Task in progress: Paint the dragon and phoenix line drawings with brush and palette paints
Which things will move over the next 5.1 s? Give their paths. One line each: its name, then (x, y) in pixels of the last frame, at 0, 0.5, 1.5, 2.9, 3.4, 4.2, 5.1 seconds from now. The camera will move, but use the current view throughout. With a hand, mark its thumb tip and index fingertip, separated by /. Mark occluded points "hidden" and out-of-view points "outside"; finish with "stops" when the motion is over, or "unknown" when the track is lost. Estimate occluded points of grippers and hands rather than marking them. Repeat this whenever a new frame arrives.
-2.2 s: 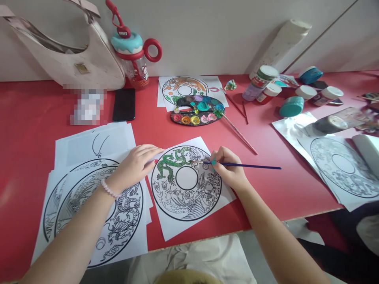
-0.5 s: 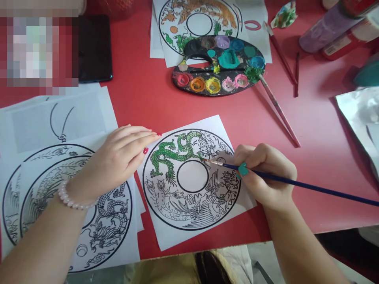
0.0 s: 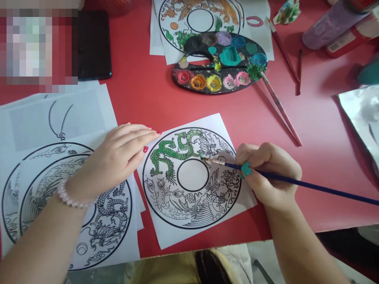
left hand: (146, 148)/(163, 135) (146, 148)/(164, 134) (149, 149)/(164, 140) (148, 148)/(165, 143) stops
right hand: (241, 170)/(257, 176) (240, 169)/(255, 174) (240, 171)/(252, 174) (241, 167)/(249, 168) (241, 166)/(249, 168) (234, 164)/(243, 166) (240, 167)/(250, 169)

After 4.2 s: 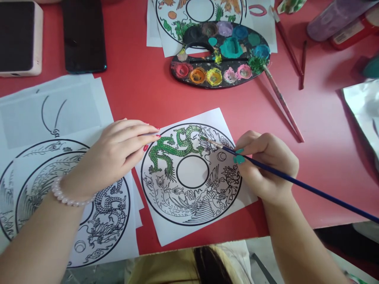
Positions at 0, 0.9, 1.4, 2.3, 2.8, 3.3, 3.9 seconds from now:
blue-handled paintbrush: (291, 179) (290, 177) (289, 176) (286, 179) (285, 179) (285, 177) (285, 175)
right hand: (235, 160)/(244, 162) (240, 163)/(251, 166) (239, 161)/(252, 166) (239, 165)/(247, 167) (239, 166)/(246, 166) (244, 166)/(251, 170) (245, 167)/(252, 170)

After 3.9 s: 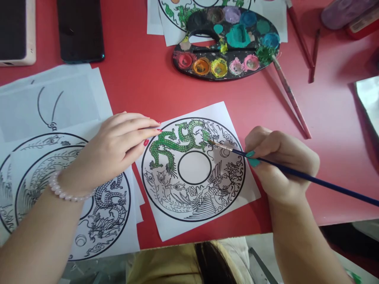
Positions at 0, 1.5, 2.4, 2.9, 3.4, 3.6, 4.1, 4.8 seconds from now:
blue-handled paintbrush: (294, 172) (290, 173) (290, 168) (287, 178) (286, 177) (284, 176) (284, 174) (287, 171)
right hand: (250, 164)/(258, 166) (241, 162)/(247, 160) (255, 159)/(263, 162) (237, 159)/(241, 157) (236, 159)/(240, 157) (236, 160)/(239, 158) (238, 160)/(242, 158) (249, 163)/(256, 165)

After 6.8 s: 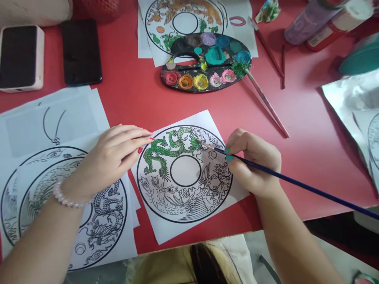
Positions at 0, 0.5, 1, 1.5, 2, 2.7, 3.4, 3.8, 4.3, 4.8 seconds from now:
blue-handled paintbrush: (287, 179) (297, 179) (285, 178) (294, 177) (286, 171) (275, 170) (283, 171) (274, 173) (282, 177) (284, 173)
right hand: (232, 159)/(236, 163) (234, 158)/(235, 161) (232, 159)/(235, 164) (232, 159)/(236, 162) (230, 154)/(233, 156) (223, 151)/(226, 152) (227, 148)/(231, 153) (226, 151)/(226, 152) (232, 157)/(233, 161) (237, 158)/(241, 163)

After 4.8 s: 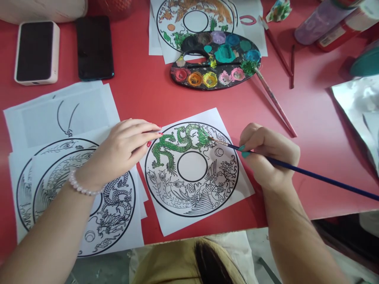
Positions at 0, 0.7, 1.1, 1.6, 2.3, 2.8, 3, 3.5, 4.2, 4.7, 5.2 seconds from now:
blue-handled paintbrush: (293, 168) (291, 165) (293, 164) (273, 168) (275, 168) (278, 168) (283, 168) (275, 170) (271, 170) (291, 171) (291, 176)
right hand: (244, 154)/(250, 158) (238, 149)/(245, 154) (244, 149)/(251, 155) (229, 151)/(229, 148) (231, 149)/(228, 148) (234, 150)/(232, 148) (237, 149)/(234, 147) (229, 149)/(227, 148) (224, 148)/(227, 148) (239, 149)/(245, 150) (242, 155)/(245, 154)

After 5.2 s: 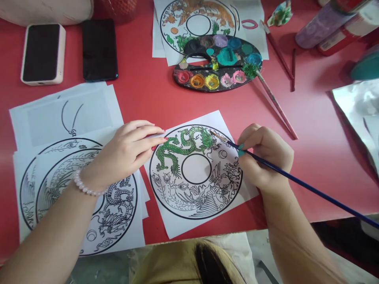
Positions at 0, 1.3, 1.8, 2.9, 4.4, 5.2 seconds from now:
blue-handled paintbrush: (293, 178) (320, 96) (310, 90) (301, 93) (289, 101) (292, 101)
right hand: (243, 156)/(247, 156) (284, 86)/(289, 78) (277, 81)/(280, 77) (244, 95)/(257, 116) (234, 100)/(253, 120) (236, 98)/(254, 120)

